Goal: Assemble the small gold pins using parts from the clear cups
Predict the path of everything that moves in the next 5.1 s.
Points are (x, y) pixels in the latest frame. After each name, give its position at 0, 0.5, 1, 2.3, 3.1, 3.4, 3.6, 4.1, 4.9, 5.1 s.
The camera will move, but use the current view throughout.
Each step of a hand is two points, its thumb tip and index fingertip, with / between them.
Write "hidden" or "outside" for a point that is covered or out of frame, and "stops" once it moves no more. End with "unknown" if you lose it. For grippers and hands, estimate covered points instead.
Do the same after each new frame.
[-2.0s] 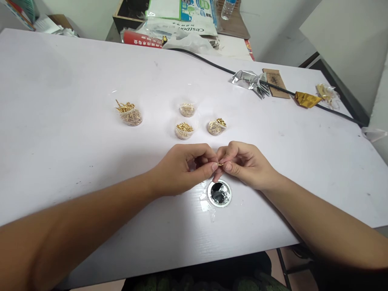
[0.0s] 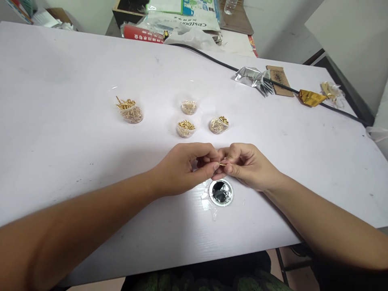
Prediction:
small gold pin: (222, 165) (222, 163) (222, 163) (222, 161) (222, 157) (223, 157) (222, 157) (223, 159) stops
left hand: (215, 168)/(213, 172) (217, 166)/(212, 169) (217, 165)/(213, 169) (216, 163)/(212, 168) (219, 158)/(215, 160) (218, 159)/(216, 162) (219, 159)/(216, 162) (217, 161)/(216, 163) (219, 165)/(217, 168) (217, 163)/(217, 166)
right hand: (224, 169)/(231, 170) (225, 167)/(231, 168) (224, 166)/(231, 166) (224, 163)/(231, 165) (227, 157)/(226, 159) (224, 161)/(223, 162) (227, 161)/(224, 163) stops

